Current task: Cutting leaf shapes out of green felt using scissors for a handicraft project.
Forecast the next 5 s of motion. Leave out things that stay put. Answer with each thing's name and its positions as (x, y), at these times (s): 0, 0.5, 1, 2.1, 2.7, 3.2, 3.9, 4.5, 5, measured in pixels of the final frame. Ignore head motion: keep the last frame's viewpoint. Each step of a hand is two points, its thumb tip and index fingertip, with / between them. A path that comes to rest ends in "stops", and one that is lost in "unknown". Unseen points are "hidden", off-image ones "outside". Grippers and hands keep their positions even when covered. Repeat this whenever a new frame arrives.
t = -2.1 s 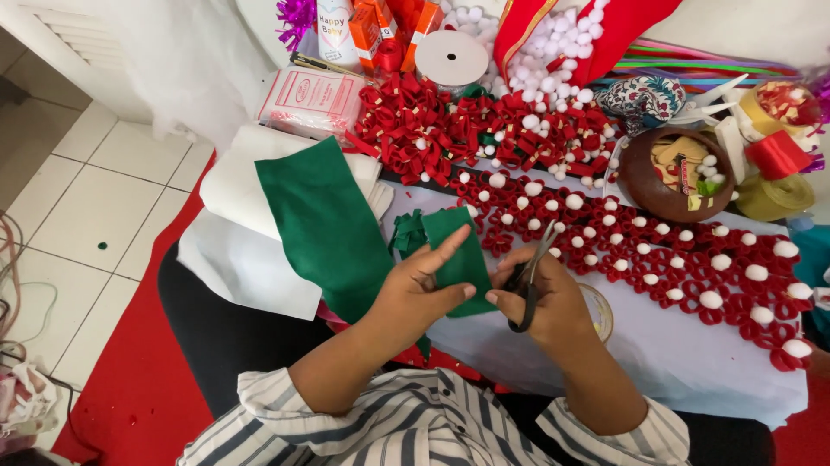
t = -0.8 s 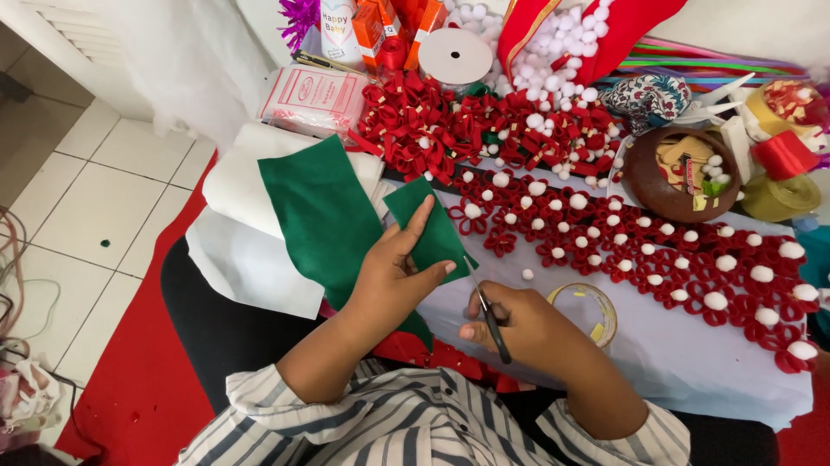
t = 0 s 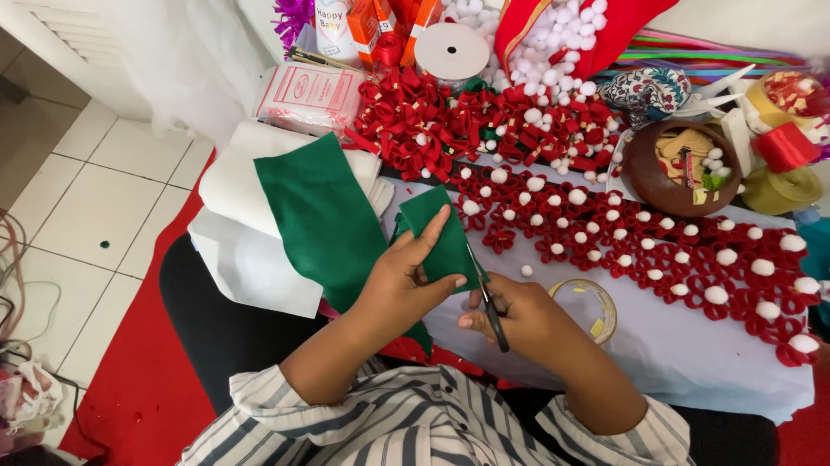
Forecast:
black-handled scissors: (486, 295) (489, 295) (493, 293) (503, 308) (538, 261) (581, 251) (528, 273) (534, 274) (503, 328)
small green felt rectangle: (440, 239) (445, 245) (458, 252) (428, 243) (484, 316) (492, 276) (458, 269) (446, 251) (419, 244)
left hand: (458, 280)/(442, 208) (462, 288)/(448, 211) (469, 297)/(458, 223) (418, 257)/(429, 201) (480, 324)/(495, 238) (444, 271)/(466, 245) (436, 248)/(440, 217) (422, 237)/(430, 224) (397, 229)/(416, 215)
right hand: (461, 321)/(475, 310) (463, 318)/(475, 309) (465, 308)/(479, 307) (497, 347)/(501, 282) (506, 282)/(513, 249) (542, 269)/(554, 243) (503, 296)/(503, 270) (503, 299)/(506, 273) (479, 350)/(487, 333)

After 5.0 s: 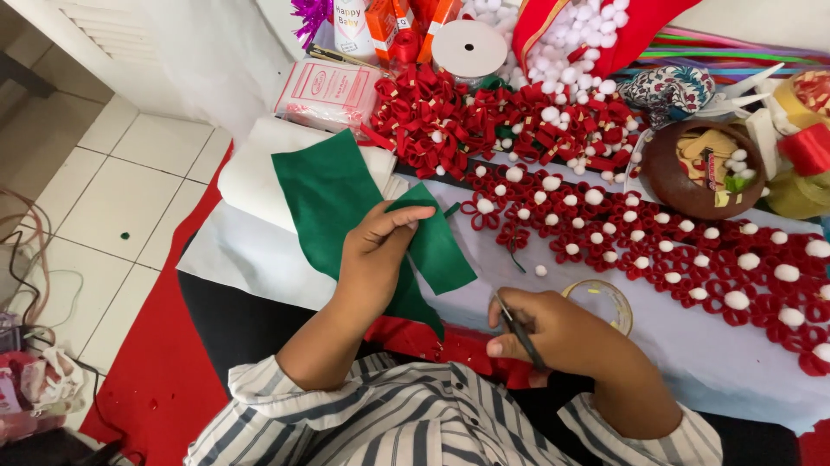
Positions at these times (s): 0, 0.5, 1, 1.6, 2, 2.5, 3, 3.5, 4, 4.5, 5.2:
black-handled scissors: (515, 328) (499, 318) (493, 304) (490, 304) (488, 304) (487, 302) (490, 294) (493, 312) (490, 298) stops
small green felt rectangle: (433, 241) (440, 243) (439, 226) (440, 226) (438, 224) (438, 223) (436, 223) (439, 224) (448, 227) stops
left hand: (411, 225)/(431, 211) (417, 228)/(434, 210) (460, 254)/(459, 221) (467, 261)/(463, 216) (467, 257)/(460, 211) (467, 259)/(461, 214) (462, 258)/(456, 213) (462, 259)/(453, 208) (473, 266)/(461, 209) stops
right hand: (491, 348)/(499, 332) (477, 341)/(485, 328) (471, 319)/(476, 311) (466, 318)/(474, 312) (465, 316)/(475, 310) (463, 317)/(474, 311) (468, 311)/(478, 309) (469, 317)/(478, 317) (468, 309)/(477, 311) stops

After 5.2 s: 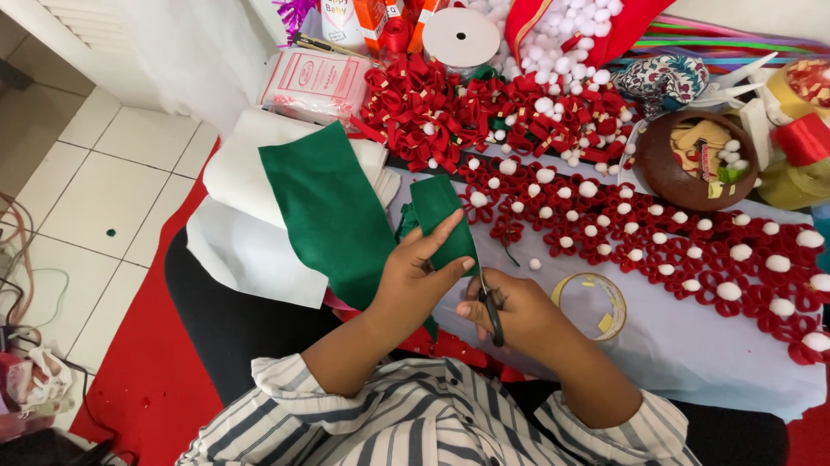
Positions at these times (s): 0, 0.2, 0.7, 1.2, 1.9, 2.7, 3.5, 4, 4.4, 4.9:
black-handled scissors: (485, 293) (485, 290) (488, 291) (486, 286) (543, 257) (575, 241) (606, 234) (598, 233) (567, 261) (557, 274)
small green felt rectangle: (444, 225) (445, 225) (447, 227) (448, 228) (465, 248) (509, 298) (521, 272) (511, 267) (505, 297) (493, 263)
left hand: (470, 264)/(457, 207) (470, 263)/(458, 208) (474, 269)/(462, 212) (470, 269)/(460, 212) (473, 292)/(469, 226) (492, 337)/(505, 245) (489, 302)/(503, 268) (485, 291)/(490, 272) (480, 299)/(499, 285) (496, 293)/(508, 252)
right hand: (463, 303)/(475, 305) (463, 305)/(476, 303) (464, 298)/(474, 302) (464, 300)/(476, 299) (500, 265)/(516, 248) (531, 256)/(549, 235) (561, 233)/(583, 225) (552, 248)/(569, 232) (532, 288)/(537, 258) (518, 285)/(532, 269)

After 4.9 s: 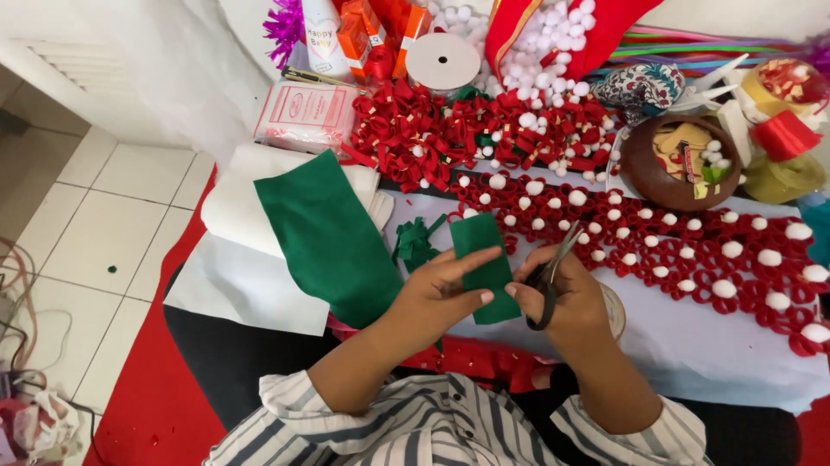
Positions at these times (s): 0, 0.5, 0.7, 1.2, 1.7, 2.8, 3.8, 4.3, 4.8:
black-handled scissors: (549, 274) (513, 345) (504, 355) (467, 352) (473, 347) (470, 344) (474, 337) stops
small green felt rectangle: (486, 268) (462, 250) (448, 250) (439, 252) (446, 255) (449, 255) (454, 264) stops
left hand: (491, 297)/(499, 256) (452, 291)/(474, 232) (438, 286)/(460, 234) (447, 286)/(460, 247) (455, 297)/(468, 245) (455, 301)/(471, 243) (463, 294)/(475, 240) stops
right hand: (512, 288)/(524, 272) (483, 358)/(490, 341) (474, 366)/(484, 354) (436, 359)/(453, 355) (443, 351)/(456, 351) (440, 342)/(452, 345) (449, 328)/(456, 343) stops

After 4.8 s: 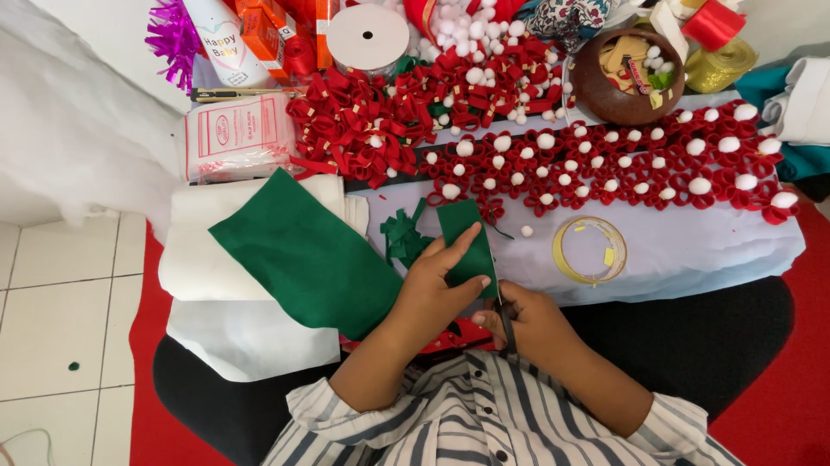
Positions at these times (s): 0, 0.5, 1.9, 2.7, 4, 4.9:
black-handled scissors: (502, 309) (505, 308) (510, 315) (509, 304) (513, 304) (552, 276)
small green felt rectangle: (467, 250) (460, 252) (480, 268) (480, 263) (486, 265) (440, 245)
left hand: (486, 277)/(479, 220) (465, 263)/(473, 231) (493, 283)/(483, 231) (494, 280)/(481, 228) (499, 283)/(493, 229) (439, 252)/(437, 213)
right hand: (477, 311)/(485, 320) (479, 320)/(489, 324) (483, 314)/(486, 316) (482, 308)/(485, 313) (488, 300)/(484, 302) (514, 281)/(528, 262)

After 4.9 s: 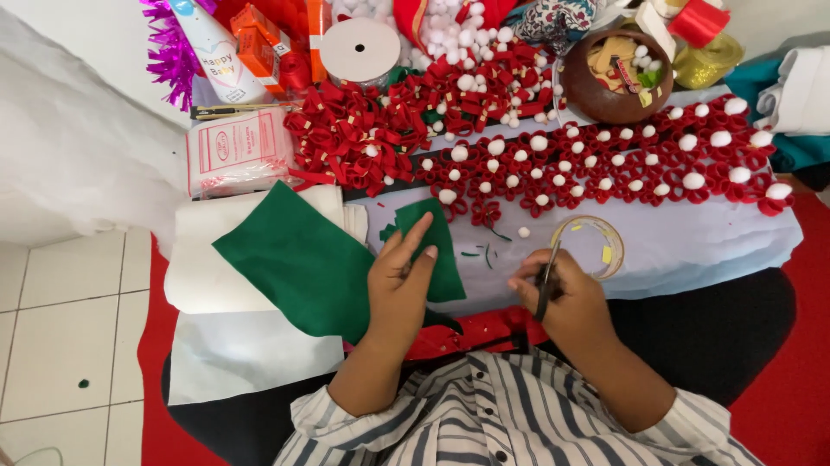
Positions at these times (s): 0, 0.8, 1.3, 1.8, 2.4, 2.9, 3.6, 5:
black-handled scissors: (546, 277) (493, 237) (505, 234) (487, 233) (502, 252) (487, 251) (483, 256) (504, 248)
small green felt rectangle: (433, 250) (413, 256) stops
left hand: (433, 257)/(430, 218) (408, 254)/(406, 220) (400, 252)/(407, 222) (401, 252)/(409, 222) (406, 251)/(414, 221) (407, 252)/(415, 222) (405, 251)/(417, 223) (404, 251)/(419, 228)
right hand: (509, 283)/(522, 264) (506, 250)/(491, 217) (497, 235)/(502, 217) (501, 244)/(490, 216) (486, 261)/(498, 240) (473, 257)/(485, 236) (483, 258)/(477, 239) (503, 257)/(505, 233)

